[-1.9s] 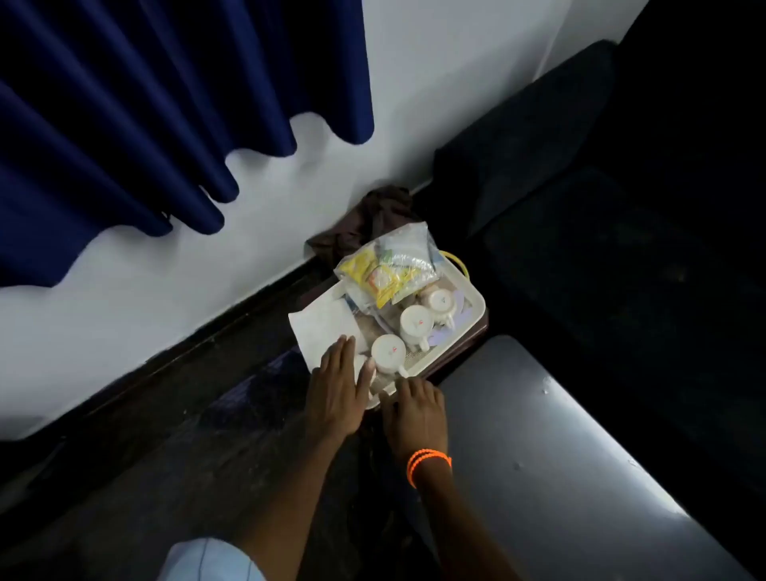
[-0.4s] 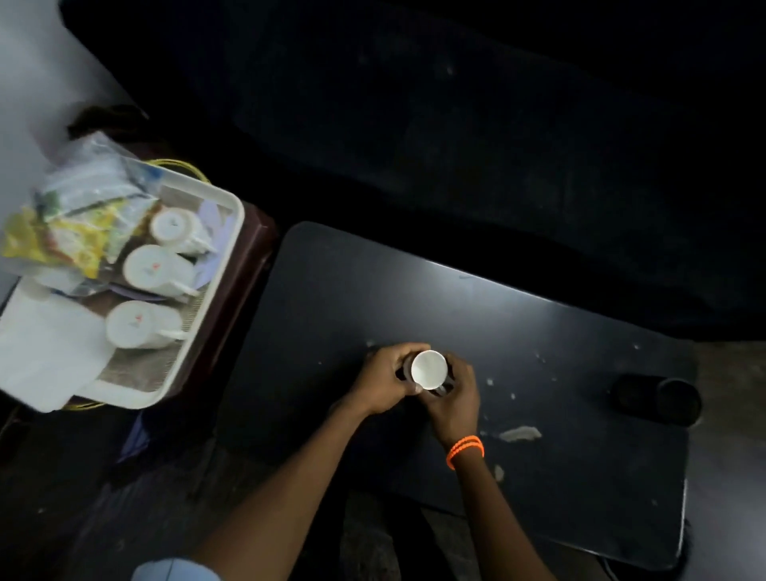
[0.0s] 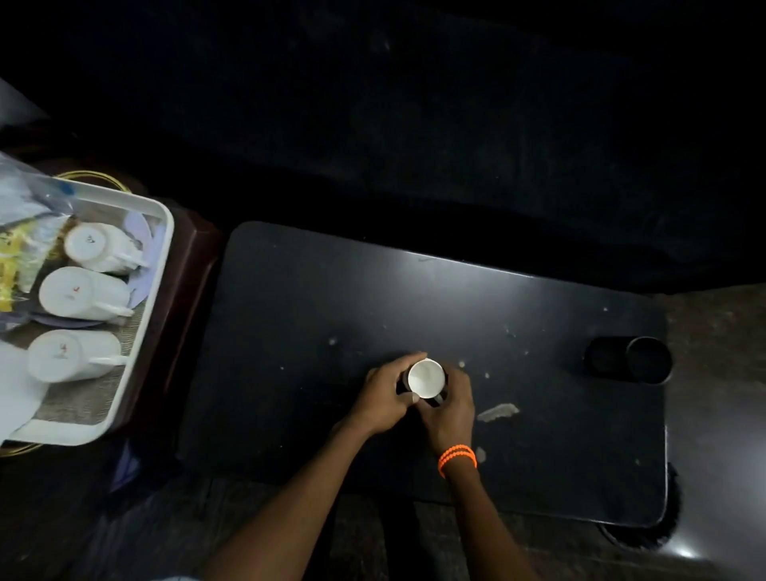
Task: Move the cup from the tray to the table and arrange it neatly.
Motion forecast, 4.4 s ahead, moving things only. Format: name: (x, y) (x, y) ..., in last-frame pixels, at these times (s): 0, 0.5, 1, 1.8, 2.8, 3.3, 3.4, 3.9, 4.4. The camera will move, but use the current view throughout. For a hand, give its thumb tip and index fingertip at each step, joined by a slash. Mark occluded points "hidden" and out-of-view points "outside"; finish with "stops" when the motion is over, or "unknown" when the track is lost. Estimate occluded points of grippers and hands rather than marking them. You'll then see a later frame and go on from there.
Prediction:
plain white mug: (72, 356) (72, 356) (67, 359) (284, 380) (394, 401) stops
plain white mug: (83, 295) (83, 295) (83, 295) (83, 295) (83, 295) (83, 295) (83, 295) (91, 310) (296, 343)
left hand: (412, 402)/(422, 356) (199, 350)/(192, 336) (11, 337)/(46, 355) (261, 376)/(274, 355) (372, 369)/(381, 368) (102, 312)/(130, 311) (42, 303)/(60, 310) (31, 309)/(64, 309) (303, 370)/(285, 333)
right hand: (413, 403)/(430, 367) (278, 394)/(284, 339) (67, 364)/(85, 339) (266, 413)/(285, 373) (379, 430)/(420, 422) (188, 384)/(197, 377) (147, 355)/(155, 341) (89, 304)/(97, 298) (292, 324)/(289, 324)

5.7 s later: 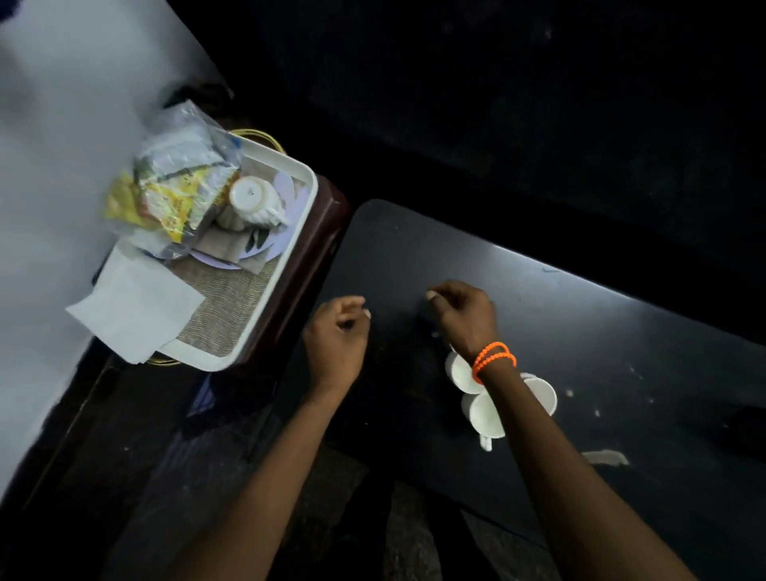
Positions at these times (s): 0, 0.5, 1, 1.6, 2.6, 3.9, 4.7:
small white patterned teacup: (540, 395) (540, 395) (540, 395) (540, 395) (540, 400) (574, 486) (569, 527)
small white patterned teacup: (255, 200) (255, 198) (329, 228) (506, 328) (501, 344) stops
left hand: (364, 315)/(362, 303) (229, 201)/(265, 217) (323, 247)/(307, 226) (494, 337)/(509, 302) (506, 390)/(508, 372) (546, 504)/(571, 462) (516, 515)/(542, 499)
right hand: (431, 297)/(428, 295) (256, 208)/(286, 194) (348, 228)/(343, 236) (511, 358)/(514, 319) (543, 424)/(545, 382) (544, 502)/(580, 471) (543, 549)/(594, 514)

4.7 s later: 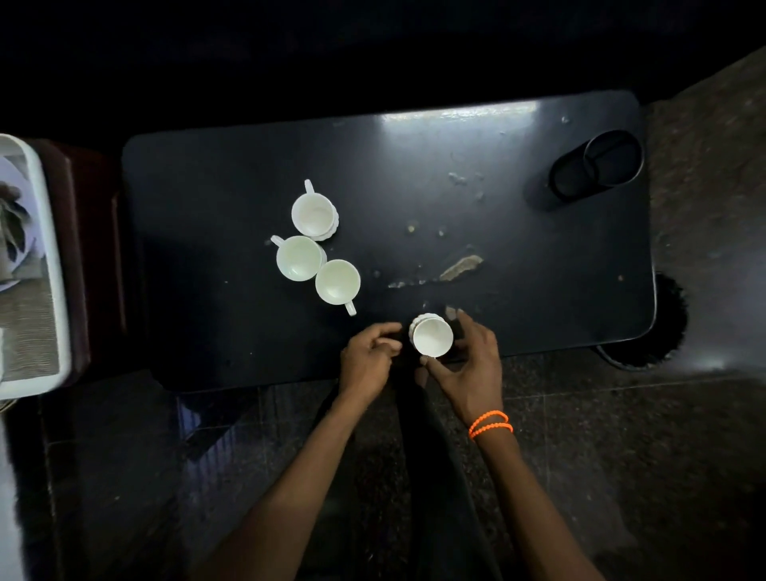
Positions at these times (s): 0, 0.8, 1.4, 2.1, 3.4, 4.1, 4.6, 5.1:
plain white mug: (337, 283) (342, 296) (339, 348) stops
small white patterned teacup: (315, 216) (315, 216) (315, 216) (315, 216) (411, 245) (408, 245) (406, 243) (419, 246)
left hand: (392, 351)/(406, 327) (311, 299)/(319, 290) (310, 357)/(311, 345) (328, 243)/(296, 201) (415, 263)/(389, 232) (311, 276)/(294, 243) (331, 275)/(292, 228) (328, 271)/(297, 227)
right hand: (426, 364)/(454, 314) (345, 326)/(349, 294) (345, 382)/(349, 349) (350, 257)/(348, 229) (431, 279)/(439, 241) (320, 278)/(310, 252) (377, 254)/(389, 233) (393, 253)/(424, 241)

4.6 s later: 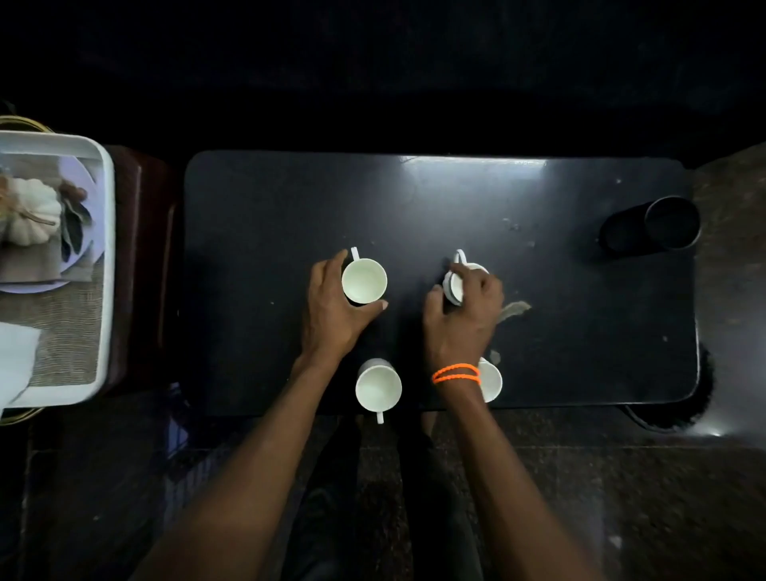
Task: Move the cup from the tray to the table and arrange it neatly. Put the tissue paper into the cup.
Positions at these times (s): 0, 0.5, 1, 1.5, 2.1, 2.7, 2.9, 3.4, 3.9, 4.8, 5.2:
white tissue paper: (16, 362) (16, 362) (16, 362) (16, 362) (16, 362) (16, 362) (14, 359) outside (85, 281) (388, 194) (567, 223)
left hand: (385, 307)/(350, 255) (381, 303)/(355, 255) (392, 336)/(349, 302) (396, 407)/(375, 356) (333, 342)/(301, 320) outside outside outside outside (386, 206)/(373, 183) (583, 217)/(570, 195)
right hand: (439, 292)/(452, 272) (448, 291)/(479, 282) (460, 348)/(507, 326) (450, 390)/(489, 361) (381, 345)/(418, 310) (68, 350)/(67, 329) outside outside (49, 290)/(65, 268) (407, 225)/(407, 175) (584, 236)/(595, 213)

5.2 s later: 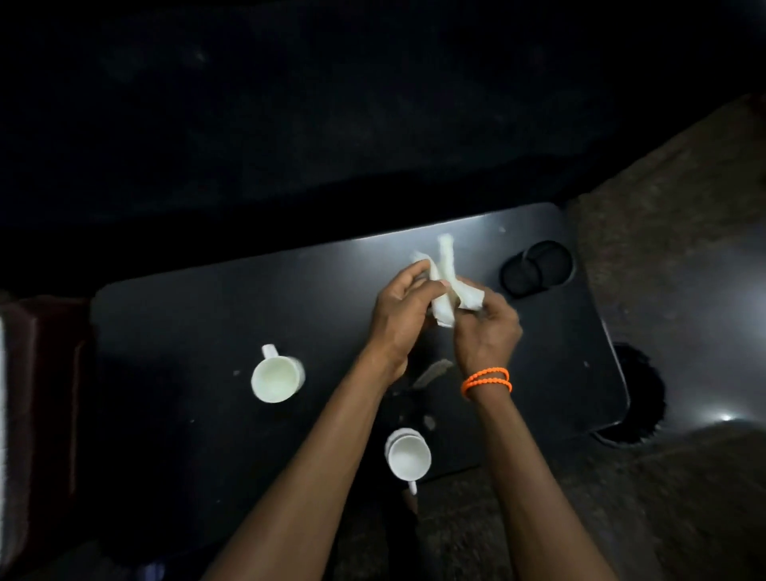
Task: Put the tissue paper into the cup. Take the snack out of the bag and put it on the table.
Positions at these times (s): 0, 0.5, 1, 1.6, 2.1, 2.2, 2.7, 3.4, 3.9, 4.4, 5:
white tissue paper: (448, 285) (571, 269) (555, 264) (545, 257) (556, 255) (556, 255) (530, 313) (489, 385) (490, 387) (473, 383) (473, 383)
tall black tumbler: (537, 270) (537, 270) (533, 263) (531, 264) (539, 268) (539, 268) (514, 314) (474, 376) (469, 379) (449, 383) (449, 383)
left hand: (444, 286)/(435, 265) (576, 276)/(571, 275) (533, 240)/(545, 258) (523, 237)/(530, 260) (506, 233)/(499, 245) (513, 234)/(515, 247) (495, 286)/(504, 294) (458, 359)/(463, 356) (452, 362)/(462, 358) (343, 355)/(374, 347) outside
right hand: (457, 299)/(458, 278) (583, 283)/(577, 275) (575, 265)/(570, 251) (562, 252)/(564, 237) (609, 248)/(571, 257) (605, 254)/(562, 257) (591, 325)/(544, 309) (548, 389)/(504, 375) (544, 387)/(503, 375) (521, 339)/(514, 337) outside

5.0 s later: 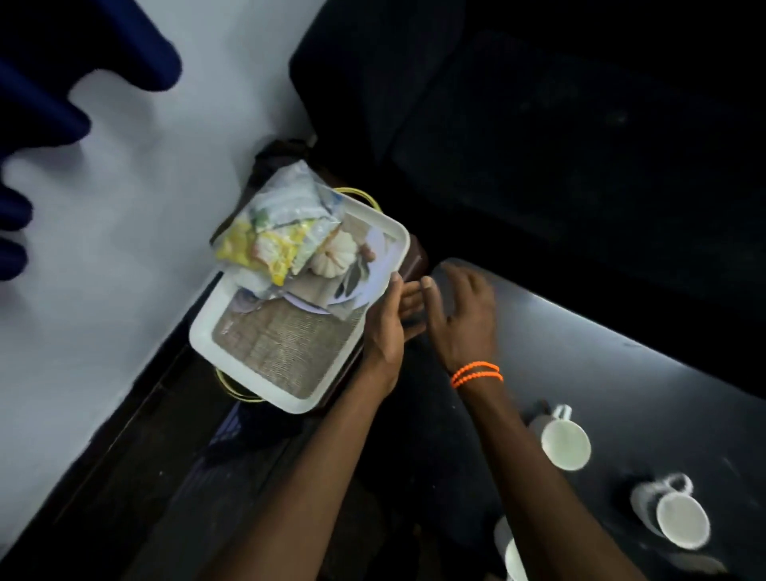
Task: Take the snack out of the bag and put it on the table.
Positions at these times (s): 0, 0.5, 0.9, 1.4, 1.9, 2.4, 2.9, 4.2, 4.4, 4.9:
clear zip bag with blue seal: (278, 228) (295, 229) (310, 256) (416, 279) (488, 367) (472, 379) (477, 374) (451, 347) (459, 350) (459, 362)
yellow soya chunks packet: (262, 246) (285, 252) (300, 289) (410, 321) (490, 386) (470, 357) (463, 364) (717, 284) (577, 339) (577, 343)
left hand: (396, 279)/(426, 288) (249, 205)/(243, 222) (275, 222)/(285, 237) (417, 253)/(407, 255) (510, 354)/(488, 375) (511, 391)/(525, 397) (433, 327)/(437, 317) (398, 301)/(400, 298) (406, 303)/(410, 301) (433, 321)/(434, 318)
right hand: (430, 284)/(443, 273) (295, 265)/(309, 237) (354, 243)/(346, 257) (452, 261)/(419, 260) (539, 362)/(499, 363) (527, 367)/(521, 352) (587, 384)/(604, 361) (727, 330)/outside (583, 356)/(598, 333) (485, 317)/(479, 313)

